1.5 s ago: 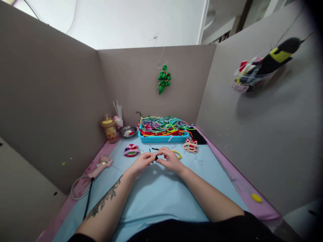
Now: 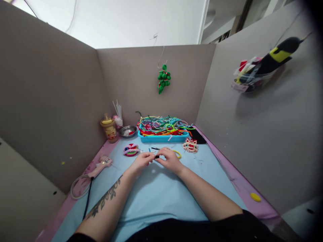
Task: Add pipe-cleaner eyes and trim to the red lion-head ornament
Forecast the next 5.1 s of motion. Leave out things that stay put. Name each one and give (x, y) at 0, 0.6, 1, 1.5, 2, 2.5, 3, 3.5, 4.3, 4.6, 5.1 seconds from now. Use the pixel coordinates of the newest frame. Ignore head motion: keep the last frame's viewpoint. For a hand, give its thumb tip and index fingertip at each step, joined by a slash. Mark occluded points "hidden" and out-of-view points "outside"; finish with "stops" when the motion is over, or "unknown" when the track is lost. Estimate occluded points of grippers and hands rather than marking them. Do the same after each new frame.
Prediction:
left hand: (156, 155)/(154, 161) (157, 157)/(155, 161) (157, 157)/(155, 159) (156, 156)/(155, 159) (155, 157)/(156, 157) (154, 159)/(157, 158) (154, 156)/(155, 155) (156, 159)/(158, 158) (156, 158)/(158, 154) (156, 156)/(155, 159) (156, 155)/(155, 158)
right hand: (156, 159)/(156, 157) (155, 159)/(155, 158) (158, 155)/(158, 157) (158, 155)/(158, 158) (157, 156)/(158, 158) (156, 155)/(156, 157) (158, 153)/(159, 156) (158, 153)/(159, 157) (159, 151)/(160, 154) (156, 154)/(158, 156) (157, 152)/(158, 154)

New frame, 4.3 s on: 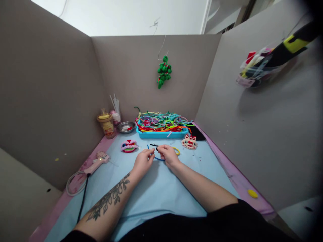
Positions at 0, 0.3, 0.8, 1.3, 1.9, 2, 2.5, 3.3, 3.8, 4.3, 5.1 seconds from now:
black pipe-cleaner coil: (157, 149) (153, 151) (153, 150) (161, 144) (167, 139) (169, 138) (158, 149) (155, 151) (154, 153) (156, 151) (156, 149)
blue pipe cleaner: (158, 159) (158, 159) (158, 159) (159, 160) (152, 147) (153, 147) (151, 155) (153, 152) (132, 155) (155, 151) (155, 150)
left hand: (154, 155)/(157, 151) (154, 153)/(153, 155) (154, 151)/(153, 154) (159, 160)/(159, 159) (146, 147)/(146, 149) (146, 148)/(146, 150) (155, 157)/(155, 153) (154, 152)/(153, 153) (152, 155)/(154, 157) (153, 152)/(154, 154) (155, 153)/(154, 154)
right hand: (158, 148)/(159, 150) (155, 151)/(156, 153) (155, 149)/(156, 151) (162, 143)/(163, 146) (168, 139)/(170, 140) (169, 138)/(171, 139) (160, 147)/(160, 148) (155, 151)/(156, 152) (154, 154)/(153, 154) (157, 150)/(158, 152) (156, 148)/(159, 151)

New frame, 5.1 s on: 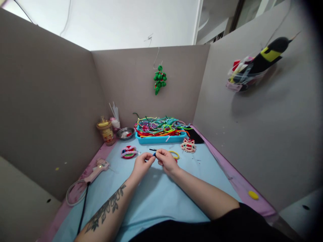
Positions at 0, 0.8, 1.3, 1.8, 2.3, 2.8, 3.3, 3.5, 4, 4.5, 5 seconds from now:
black pipe-cleaner coil: (155, 154) (153, 155) (154, 160) (156, 161) (155, 159) (154, 155) (154, 154) (155, 156) (155, 158) (156, 159) (155, 155)
blue pipe cleaner: (154, 155) (153, 155) (154, 161) (155, 161) (155, 159) (153, 158) (152, 158) (154, 157) (155, 158) (155, 159) (155, 156)
right hand: (155, 153)/(158, 156) (154, 154)/(156, 156) (156, 160)/(152, 159) (157, 162)/(156, 163) (156, 158)/(158, 159) (155, 156)/(157, 156) (155, 156)/(155, 156) (156, 155)/(155, 154) (157, 157)/(157, 159) (157, 158)/(158, 160) (157, 155)/(159, 158)

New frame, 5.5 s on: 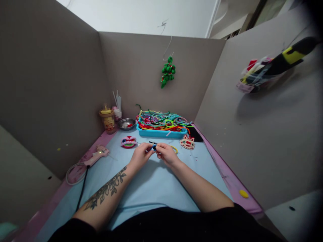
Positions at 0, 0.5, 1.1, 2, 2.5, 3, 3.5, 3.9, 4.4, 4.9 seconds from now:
blue pipe cleaner: (153, 148) (153, 148) (153, 147) (153, 146) (154, 147) (155, 147) (154, 153) (153, 152) stops

